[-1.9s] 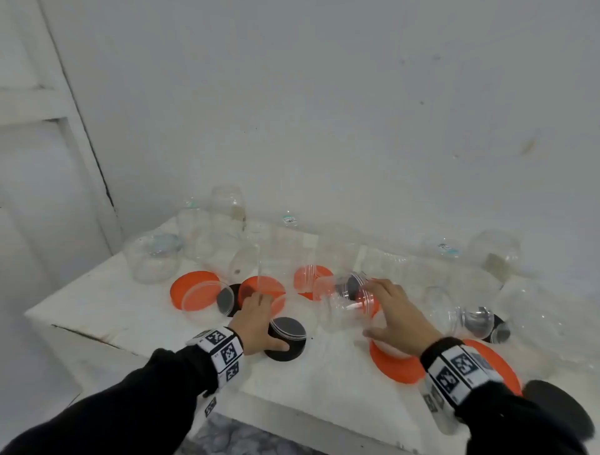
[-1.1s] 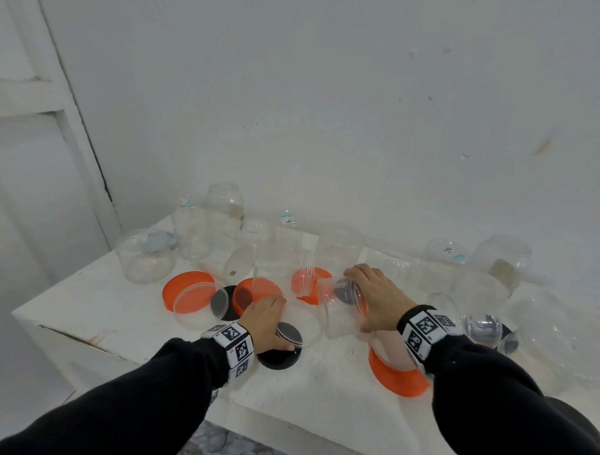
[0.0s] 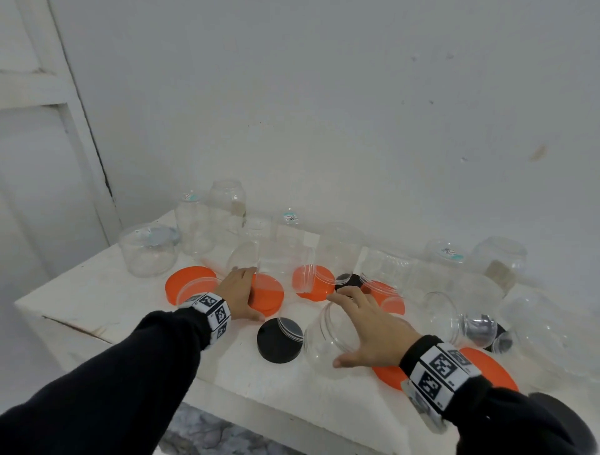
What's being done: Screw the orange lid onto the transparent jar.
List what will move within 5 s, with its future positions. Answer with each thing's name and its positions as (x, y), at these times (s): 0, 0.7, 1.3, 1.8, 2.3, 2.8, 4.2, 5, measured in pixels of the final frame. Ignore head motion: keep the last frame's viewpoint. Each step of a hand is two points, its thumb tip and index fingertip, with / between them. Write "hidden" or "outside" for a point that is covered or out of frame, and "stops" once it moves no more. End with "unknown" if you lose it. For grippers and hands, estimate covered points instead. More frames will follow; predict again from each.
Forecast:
orange screw lid: (262, 295) (257, 296) (237, 278) (247, 266) (337, 310) (363, 340) (344, 343) (348, 344)
short transparent jar: (333, 341) (340, 339) (339, 335) (345, 341) (351, 354) (350, 366) (341, 364) (343, 365)
left hand: (267, 319)/(252, 267) (262, 316)/(257, 266) (241, 298)/(236, 247) (256, 292)/(242, 238) (342, 345)/(334, 276) (361, 373)/(362, 299) (341, 379)/(346, 316) (342, 379)/(341, 317)
right hand: (331, 363)/(323, 291) (337, 358)/(328, 292) (335, 355)/(341, 286) (344, 364)/(346, 294) (343, 379)/(373, 312) (350, 391)/(368, 333) (358, 373)/(322, 311) (333, 365)/(326, 311)

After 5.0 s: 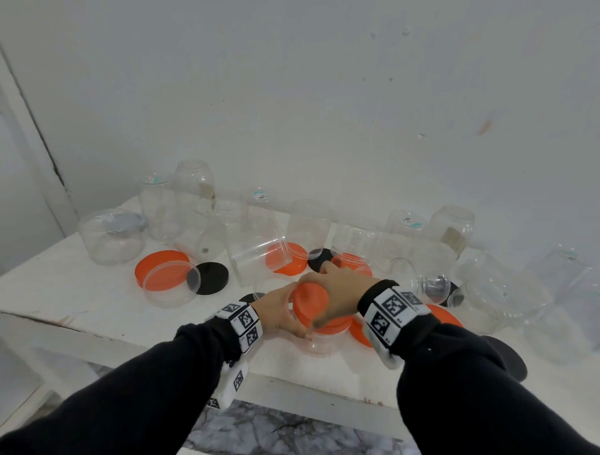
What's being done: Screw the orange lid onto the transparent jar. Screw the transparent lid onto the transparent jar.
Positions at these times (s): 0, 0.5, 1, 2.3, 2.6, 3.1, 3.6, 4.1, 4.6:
orange screw lid: (321, 308) (321, 308) (321, 307) (319, 307) (320, 307) (340, 264) (352, 171) (334, 183) (325, 193)
short transparent jar: (317, 328) (318, 329) (318, 328) (316, 329) (318, 329) (327, 292) (335, 180) (329, 198) (323, 210)
left hand: (316, 339)/(314, 286) (315, 340)/(313, 289) (315, 339)/(314, 288) (316, 340)/(314, 289) (316, 340)/(314, 290) (326, 284)/(322, 248) (267, 186)/(266, 176) (283, 198)/(281, 192) (279, 198)/(281, 193)
right hand: (308, 328)/(299, 281) (298, 320)/(309, 277) (302, 322)/(312, 274) (303, 324)/(300, 278) (302, 322)/(302, 279) (320, 270)/(323, 234) (334, 171)/(360, 149) (320, 190)/(326, 165) (320, 203)/(311, 183)

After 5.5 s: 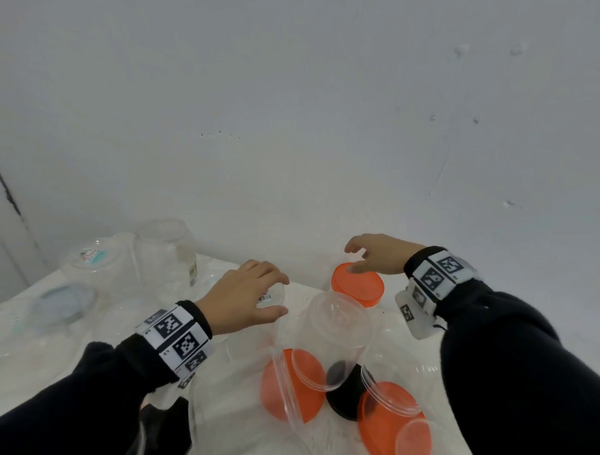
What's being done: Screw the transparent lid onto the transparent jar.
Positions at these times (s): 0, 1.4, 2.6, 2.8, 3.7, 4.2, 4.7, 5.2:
transparent jar: (331, 339) (349, 296) outside outside outside outside outside outside
left hand: (287, 308)/(291, 282) (288, 308)/(294, 271) outside outside outside outside outside outside
right hand: (345, 267)/(345, 250) (370, 344)/(378, 256) outside outside outside outside outside outside

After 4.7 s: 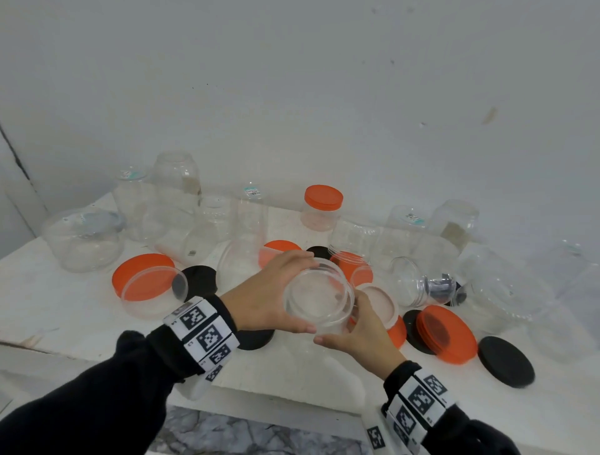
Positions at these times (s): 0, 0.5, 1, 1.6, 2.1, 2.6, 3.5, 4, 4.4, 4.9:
transparent jar: (323, 311) (340, 327) (336, 324) (330, 330) (327, 331) (330, 332) (328, 277) (310, 208) (301, 206) (286, 204)
transparent lid: (319, 294) (342, 306) (339, 302) (335, 305) (332, 305) (333, 307) (346, 254) (329, 203) (305, 197) (287, 189)
left hand: (317, 330)/(324, 262) (342, 341)/(349, 276) (330, 344)/(328, 268) (331, 342)/(331, 277) (327, 340)/(331, 281) (330, 341)/(332, 283) (306, 267)/(312, 236) (260, 208)/(258, 181) (256, 203)/(254, 177) (257, 203)/(257, 181)
right hand: (313, 340)/(338, 288) (327, 353)/(353, 299) (341, 329)/(352, 267) (337, 330)/(306, 281) (327, 332)/(302, 280) (331, 339)/(302, 283) (335, 290)/(340, 221) (308, 230)/(335, 174) (289, 222)/(300, 177) (280, 202)/(283, 181)

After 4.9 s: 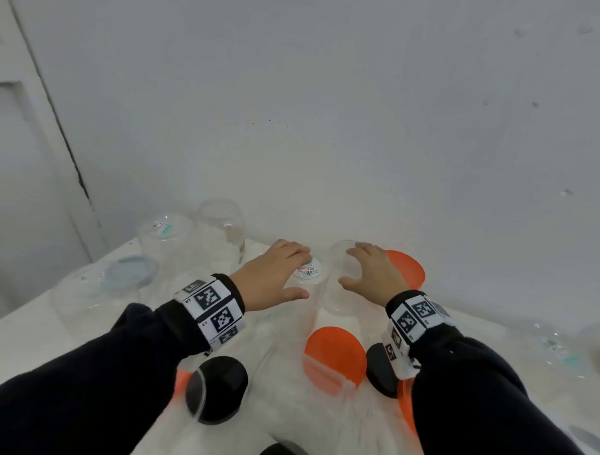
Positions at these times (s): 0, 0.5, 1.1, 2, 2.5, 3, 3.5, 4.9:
transparent jar: (348, 279) (350, 265) (353, 259) (355, 264) stops
transparent lid: (352, 259) (352, 247) (358, 242) stops
transparent jar: (300, 394) (300, 394) (300, 394) (300, 394) (295, 399) (299, 377) (299, 393) outside
transparent lid: (157, 410) (157, 410) (157, 410) (157, 410) (156, 413) (159, 400) (153, 425) outside
left hand: (313, 288)/(315, 252) (311, 290)/(315, 254) (310, 290)/(313, 254) (191, 411)/(212, 369) outside/(213, 358) (168, 451)/(202, 354) outside/(201, 368) outside/(301, 402)
right hand: (341, 278)/(347, 247) (345, 261)/(350, 240) (347, 258)/(363, 235) (245, 423)/(263, 326) (252, 425)/(270, 328) (280, 413)/(294, 317) (289, 449)/(300, 337) outside/(412, 406)

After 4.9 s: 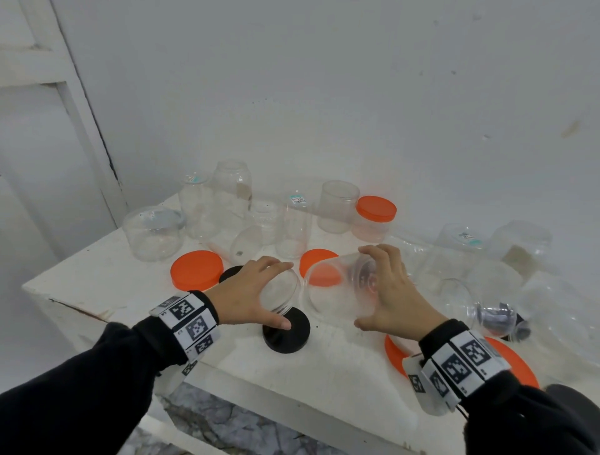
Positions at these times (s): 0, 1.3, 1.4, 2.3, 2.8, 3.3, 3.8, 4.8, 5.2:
transparent jar: (344, 289) (344, 289) (342, 286) (354, 293) (347, 300) (349, 304) (356, 308) (347, 311) (349, 311)
transparent lid: (279, 292) (302, 270) (301, 266) (311, 261) (339, 266) (354, 279) (361, 285) (351, 286) (353, 284)
left hand: (294, 326)/(294, 262) (316, 301)/(313, 244) (316, 298)/(312, 241) (323, 291)/(319, 236) (350, 302)/(349, 245) (367, 313)/(370, 265) (363, 317)/(359, 249) (346, 314)/(345, 264) (350, 316)/(345, 265)
right hand: (354, 323)/(358, 250) (349, 322)/(367, 273) (344, 320)/(363, 267) (350, 320)/(375, 269) (340, 320)/(356, 276) (339, 318)/(359, 273) (353, 329)/(376, 271) (358, 310)/(320, 266) (334, 301)/(332, 262)

